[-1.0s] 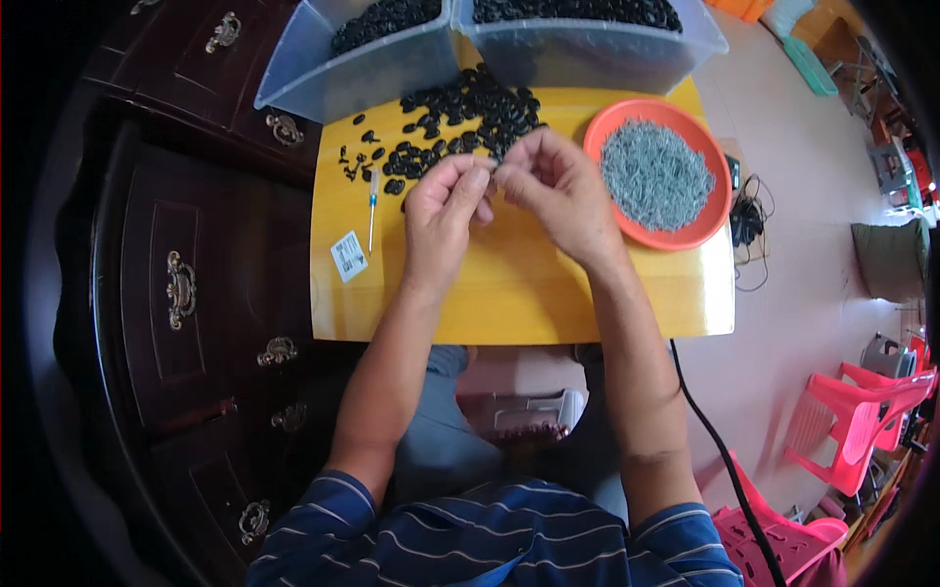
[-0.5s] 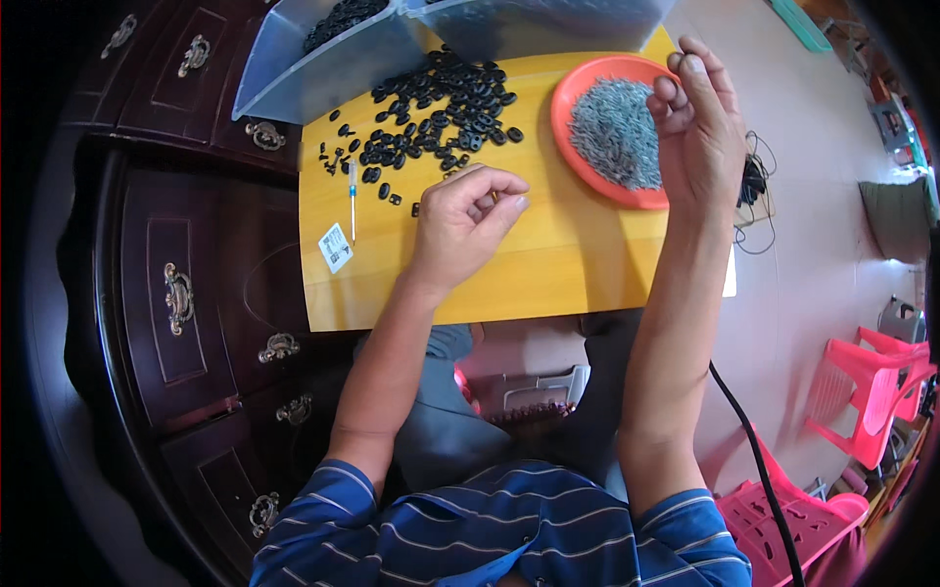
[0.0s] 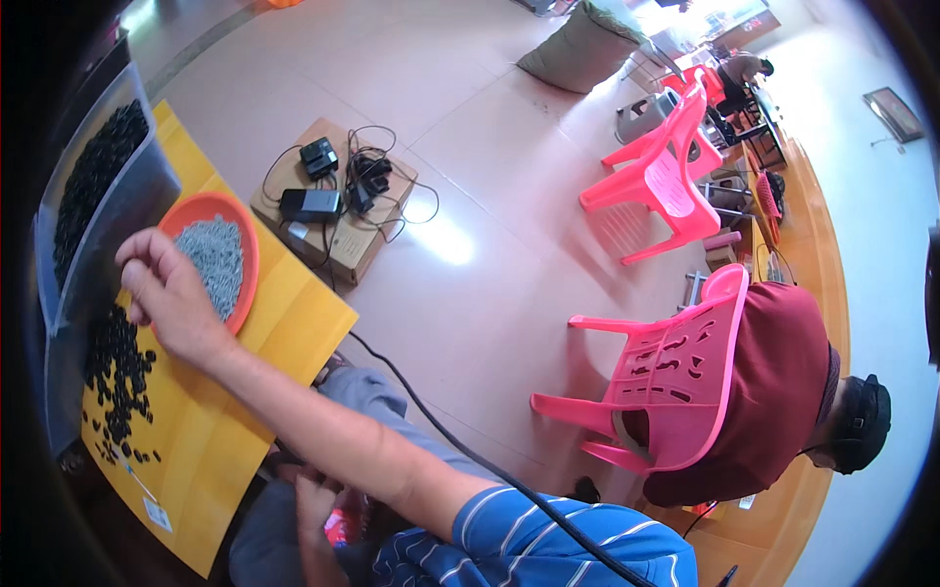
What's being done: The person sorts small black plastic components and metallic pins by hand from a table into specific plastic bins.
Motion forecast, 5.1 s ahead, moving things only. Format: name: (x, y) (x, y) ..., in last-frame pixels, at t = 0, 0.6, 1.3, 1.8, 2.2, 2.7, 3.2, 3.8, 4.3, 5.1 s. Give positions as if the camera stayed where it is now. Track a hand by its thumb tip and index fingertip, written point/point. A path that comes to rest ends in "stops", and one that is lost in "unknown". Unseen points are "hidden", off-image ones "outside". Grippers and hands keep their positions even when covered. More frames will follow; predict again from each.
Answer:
left hand: (343, 469)/(340, 457) (351, 415)/(344, 401) (320, 432)/(317, 421) (333, 413)/(333, 406) (305, 413)/(300, 407) (309, 425)/(313, 429) (295, 417)/(297, 419) (276, 357)/(279, 358) (283, 353)/(287, 351) (358, 471)/(356, 462)
right hand: (130, 267)/(127, 263) (123, 308)/(128, 303) (421, 518)/(423, 524) (814, 229)/(815, 230) (535, 292)/(525, 283) (410, 554)/(411, 550) (347, 495)/(339, 494) (331, 502)/(313, 481) (310, 484)/(292, 471) (282, 517)/(288, 515)

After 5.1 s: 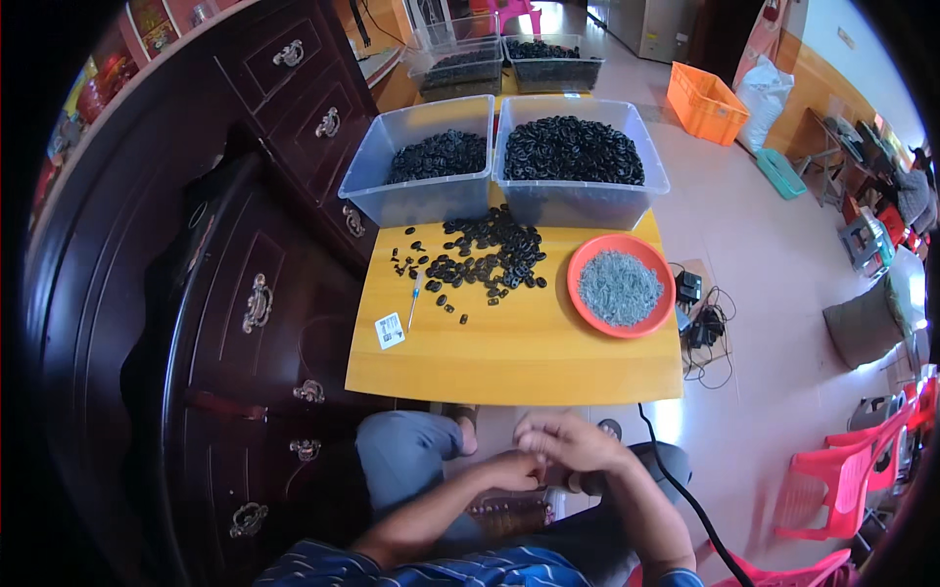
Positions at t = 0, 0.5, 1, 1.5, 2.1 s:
small black plastic component: hidden (617, 280) (672, 268) (651, 270) (618, 277)
left hand: (530, 477)/(533, 472) (485, 342)/(484, 336) (562, 299)/(560, 291) (592, 287)/(586, 285) (598, 274)/(592, 269)
right hand: (513, 440)/(511, 444) (628, 277)/(616, 276) (682, 267)/(678, 260) (658, 271)/(656, 265) (624, 278)/(621, 278)

